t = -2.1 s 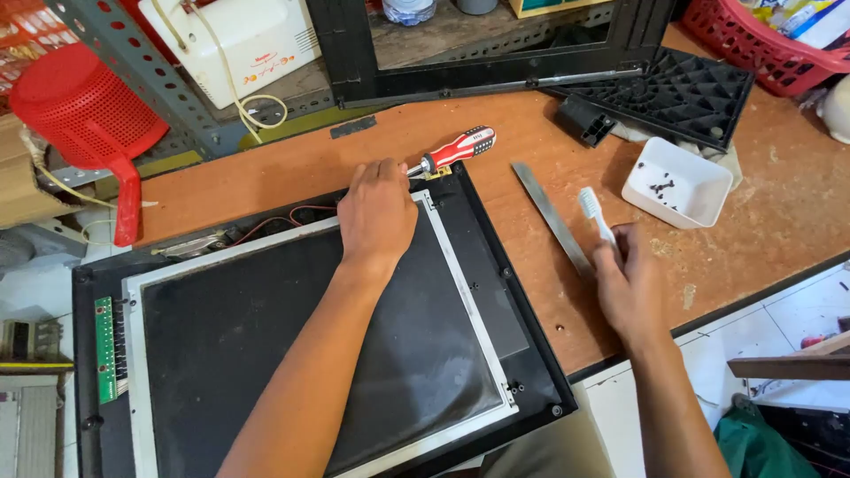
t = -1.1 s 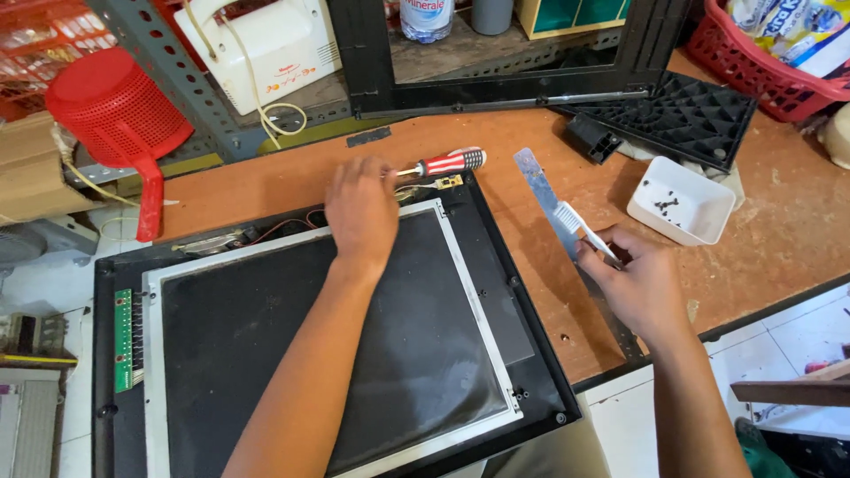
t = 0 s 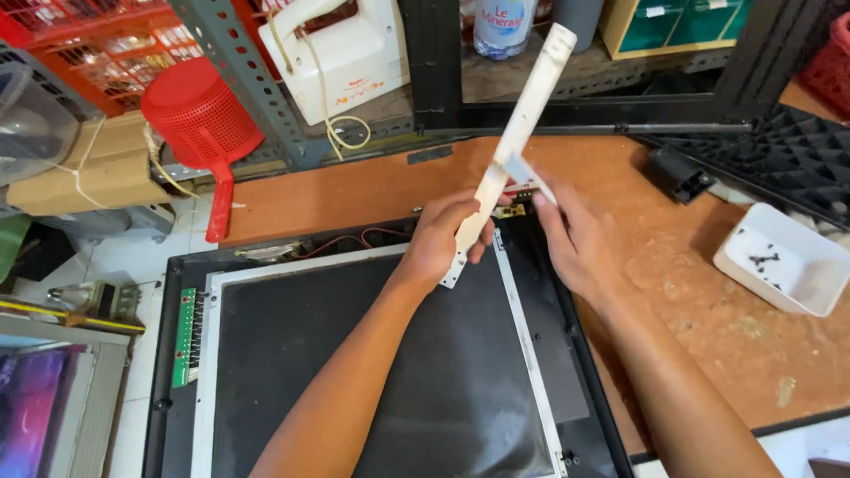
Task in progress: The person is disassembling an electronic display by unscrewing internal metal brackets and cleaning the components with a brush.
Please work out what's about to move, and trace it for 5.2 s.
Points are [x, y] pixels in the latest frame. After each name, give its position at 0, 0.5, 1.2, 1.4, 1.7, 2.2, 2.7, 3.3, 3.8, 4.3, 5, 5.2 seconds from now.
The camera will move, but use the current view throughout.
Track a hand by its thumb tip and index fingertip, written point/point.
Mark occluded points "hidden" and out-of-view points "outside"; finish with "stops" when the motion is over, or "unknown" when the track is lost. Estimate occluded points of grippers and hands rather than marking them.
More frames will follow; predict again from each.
white toothbrush: [542, 189] [550, 207] [555, 204] [579, 186] [559, 202] [559, 215] [570, 198] [524, 223] [520, 227] [503, 268] [517, 237] [525, 227]
long flat metal bracket: [505, 159] [528, 170] [527, 166] [521, 169] [522, 165] [520, 167] [522, 174] [476, 161] [483, 145] [479, 146] [484, 146] [488, 145]
left hand: [475, 200]/[501, 202] [486, 210]/[504, 246] [482, 212]/[507, 232] [479, 210]/[505, 232] [488, 202]/[496, 251] [489, 203]/[497, 255] [479, 200]/[508, 237] [475, 180]/[494, 180] [467, 181]/[496, 186] [467, 182]/[496, 185] [478, 183]/[502, 187] [482, 183]/[499, 177]
right hand: [542, 194]/[534, 186] [549, 215]/[548, 213] [556, 210]/[554, 209] [576, 200]/[579, 208] [562, 207]/[555, 207] [556, 217]/[548, 219] [571, 209]/[563, 208] [534, 237]/[524, 226] [528, 240]/[523, 230] [512, 273]/[499, 266] [528, 251]/[518, 236] [531, 240]/[525, 231]

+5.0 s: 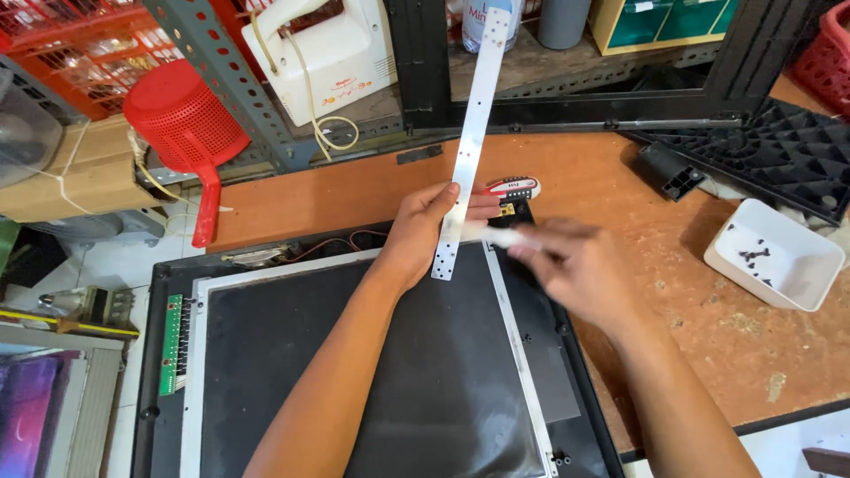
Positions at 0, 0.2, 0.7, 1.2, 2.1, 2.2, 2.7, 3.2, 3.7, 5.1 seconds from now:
white toothbrush: [505, 238] [512, 228] [588, 171] [602, 168] [642, 150] [666, 146] [547, 209] [606, 160] [640, 148] [510, 242]
long flat metal bracket: [470, 146] [475, 145] [518, 171] [521, 184] [525, 187] [538, 177] [501, 151] [526, 183] [536, 182] [513, 223]
left hand: [465, 184]/[489, 187] [468, 184]/[486, 177] [479, 220]/[503, 212] [482, 205]/[494, 245] [488, 202]/[505, 237] [483, 203]/[505, 214] [483, 200]/[482, 173] [490, 222]/[499, 200] [492, 223]/[503, 203] [496, 211]/[493, 177]
right hand: [516, 251]/[506, 237] [519, 241]/[512, 231] [588, 185]/[585, 184] [614, 188]/[602, 177] [635, 161]/[637, 153] [662, 158]/[664, 149] [538, 217]/[538, 213] [606, 175]/[604, 169] [635, 162]/[627, 161] [507, 249]/[508, 243]

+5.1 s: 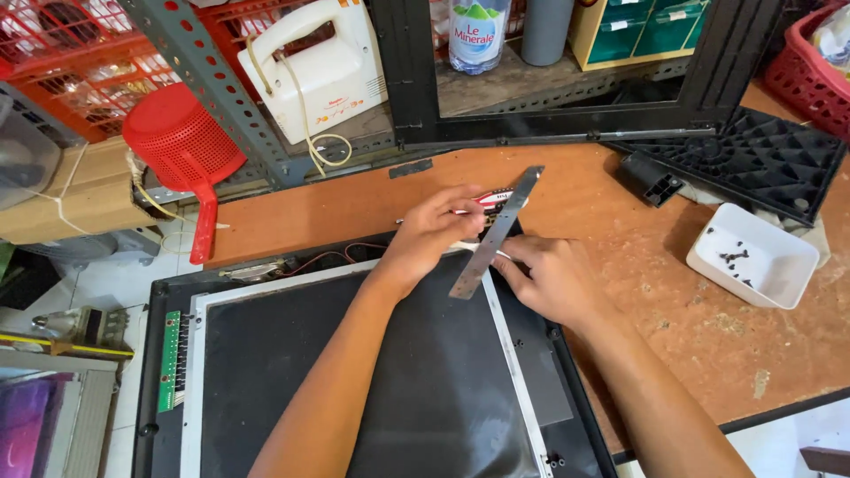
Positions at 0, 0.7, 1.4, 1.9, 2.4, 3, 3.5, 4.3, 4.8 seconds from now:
white toothbrush: [497, 251] [514, 243] [489, 267] [503, 262] [517, 225] [599, 185] [548, 196] [589, 162] [637, 155]
flag-pattern screwdriver: [478, 204] [478, 204] [478, 204] [478, 204] [478, 204] [478, 204] [478, 204] [478, 201] [509, 210]
long flat metal bracket: [498, 232] [469, 191] [467, 155] [459, 161] [451, 182] [558, 206] [551, 210] [563, 219] [563, 219]
left hand: [481, 222]/[478, 189] [455, 217]/[448, 162] [453, 214]/[444, 166] [446, 212]/[436, 172] [484, 237]/[468, 200] [481, 224]/[480, 202] [466, 222]/[447, 197] [481, 225]/[458, 202] [422, 350]/[400, 280]
right hand: [494, 258]/[495, 252] [514, 247]/[510, 252] [496, 275]/[491, 276] [504, 273]/[503, 281] [489, 254]/[526, 263] [597, 230]/[601, 230] [543, 218]/[552, 200] [522, 200]/[564, 200] [566, 175]/[602, 189]

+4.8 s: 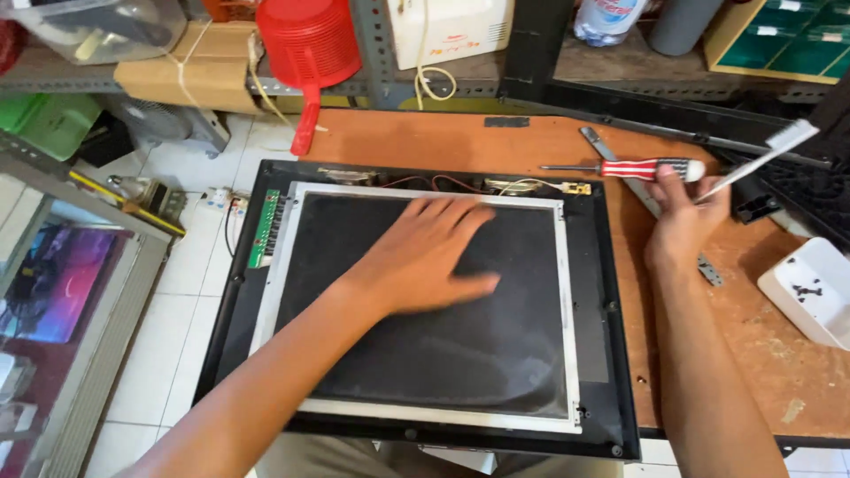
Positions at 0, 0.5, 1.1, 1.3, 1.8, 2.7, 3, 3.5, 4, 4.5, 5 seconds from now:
white toothbrush: [750, 165] [814, 206] [788, 222] [677, 267] [484, 300] [456, 260] [453, 246] [464, 239] [418, 255] [336, 267] [346, 259]
flag-pattern screwdriver: [632, 169] [714, 192] [690, 274] [546, 312] [340, 376] [349, 336] [355, 323] [371, 315] [325, 351] [311, 350] [316, 357]
LCD panel in black housing: [425, 299] [429, 294] [479, 256] [481, 253] [490, 246] stops
left hand: [495, 280]/[489, 215] [394, 441]/[389, 358] [489, 402]/[460, 332] [484, 390]/[476, 360] [337, 364]/[340, 344] [334, 360]/[348, 342] [337, 361]/[350, 343] [340, 361]/[350, 345] [345, 364]/[352, 342] [371, 361]/[366, 354] [366, 368]/[355, 351]
right hand: [666, 167]/[698, 190] [764, 179]/[760, 193] [728, 211]/[706, 204] [586, 255]/[606, 272] [432, 347]/[411, 323] [413, 325]/[404, 264] [412, 308]/[399, 243] [423, 301]/[413, 228] [381, 328]/[367, 277] [299, 356]/[315, 322] [296, 339]/[306, 321]

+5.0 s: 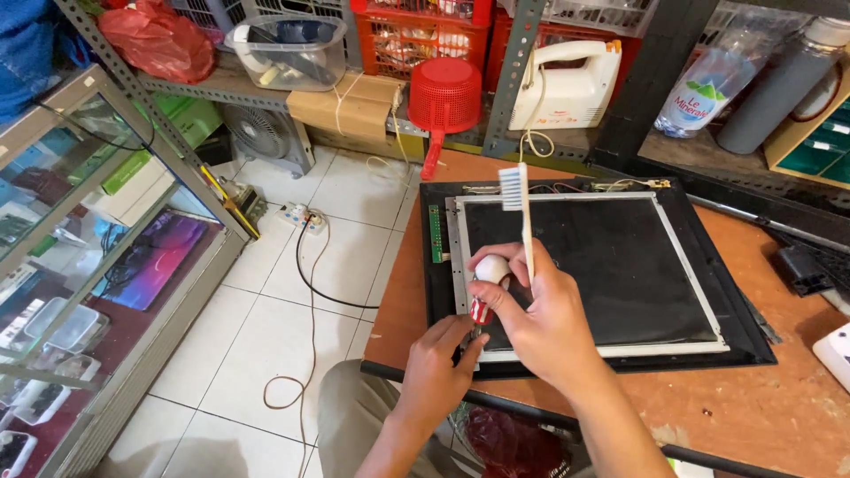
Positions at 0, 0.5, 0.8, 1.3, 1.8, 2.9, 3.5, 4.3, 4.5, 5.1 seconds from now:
white toothbrush: [527, 232] [515, 217] [509, 208] [534, 207] [660, 290] [558, 217] [543, 208] [557, 210] [553, 212] [560, 217]
flag-pattern screwdriver: [482, 303] [484, 303] [483, 292] [487, 291] [482, 294] [497, 298] [488, 289] [488, 287] [485, 291] [508, 303]
left hand: [484, 338]/[475, 324] [481, 332]/[478, 325] [483, 329]/[479, 323] [480, 327]/[489, 320] [478, 327]/[485, 324] [492, 328]/[489, 317] [484, 320]/[492, 314] [490, 321]/[475, 317] [490, 324]/[468, 319] [501, 332]/[492, 325]
right hand: [476, 284]/[486, 273] [473, 278]/[488, 264] [475, 265]/[483, 255] [480, 272]/[494, 250] [660, 324]/[651, 333] [506, 289]/[504, 262] [499, 273]/[545, 268] [479, 256]/[522, 252] [470, 266]/[510, 249] [490, 264]/[549, 269]

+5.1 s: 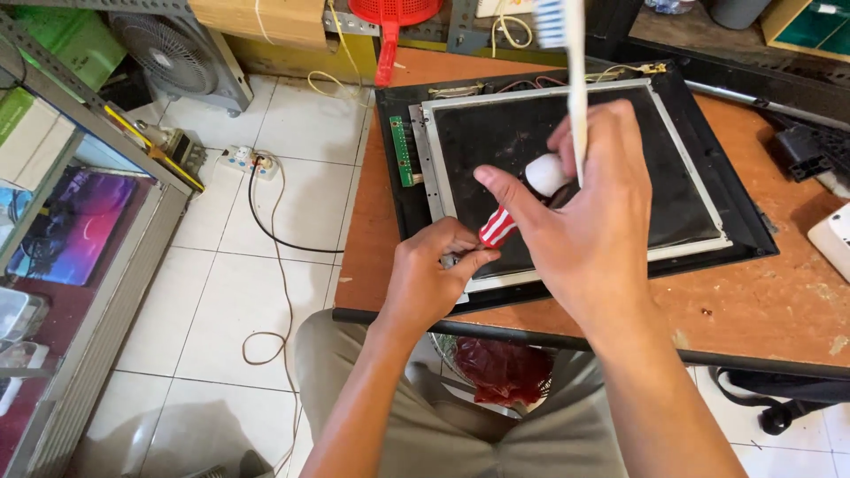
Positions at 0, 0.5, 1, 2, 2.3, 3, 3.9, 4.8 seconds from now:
white toothbrush: [578, 86] [584, 83] [583, 90] [568, 86] [567, 89] [581, 91] [572, 99] [564, 103]
flag-pattern screwdriver: [505, 219] [492, 211] [490, 206] [480, 208] [482, 217] [484, 217] [476, 218] [475, 218]
left hand: [496, 256]/[484, 249] [478, 252]/[476, 244] [473, 250]/[481, 240] [473, 251]/[486, 231] [483, 257]/[474, 241] [485, 257]/[484, 237] [473, 254]/[473, 247] [487, 256]/[464, 250]
right hand: [483, 168]/[564, 164] [489, 181]/[571, 179] [515, 181]/[576, 180] [505, 180]/[564, 180] [485, 177]/[513, 159] [516, 188]/[578, 193] [494, 195]/[577, 200] [486, 186]/[570, 197]

